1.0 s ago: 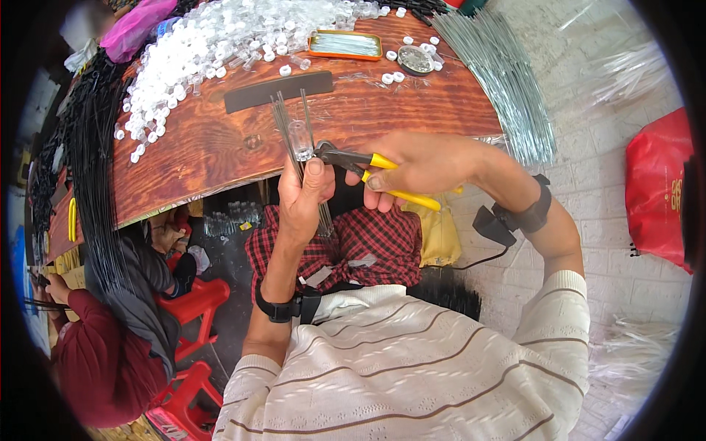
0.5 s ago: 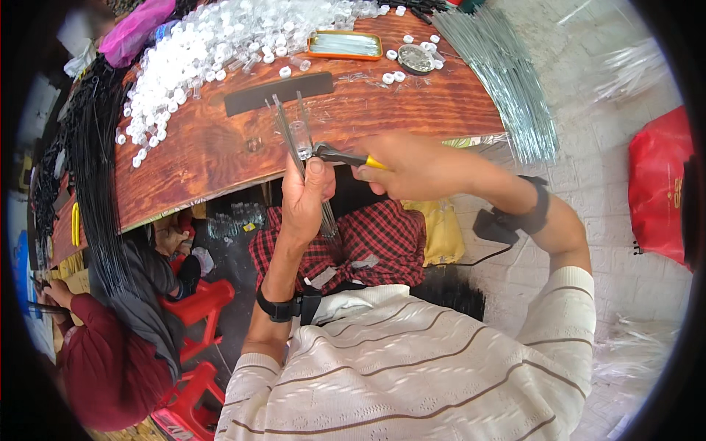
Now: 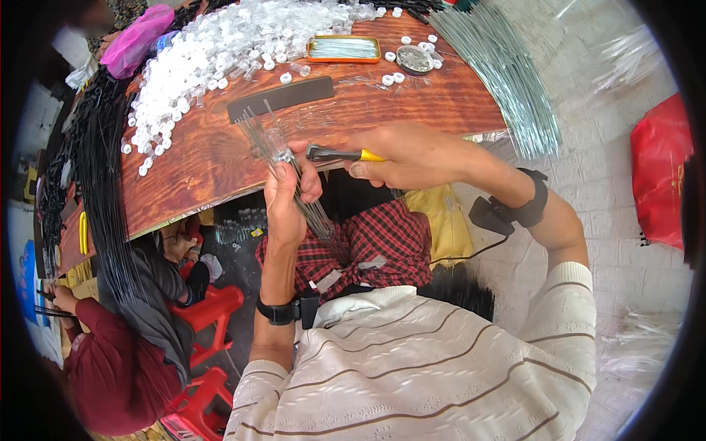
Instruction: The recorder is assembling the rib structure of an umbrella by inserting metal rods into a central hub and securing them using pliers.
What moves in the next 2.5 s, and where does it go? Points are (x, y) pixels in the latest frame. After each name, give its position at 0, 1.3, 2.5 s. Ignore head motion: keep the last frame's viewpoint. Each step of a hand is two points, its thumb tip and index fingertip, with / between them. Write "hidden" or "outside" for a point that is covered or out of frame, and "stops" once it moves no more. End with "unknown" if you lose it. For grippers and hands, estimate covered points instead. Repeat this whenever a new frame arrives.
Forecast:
metal umbrella rib assembly with plastic hub: (286, 169) (232, 236) (320, 213)
yellow-handled pliers: (363, 157) (380, 107) (380, 107)
left hand: (277, 163)/(303, 146) (96, 232)/(107, 226) (279, 292)/(269, 270)
right hand: (360, 171)/(347, 158) (390, 169)/(384, 166) (305, 218)/(298, 227)

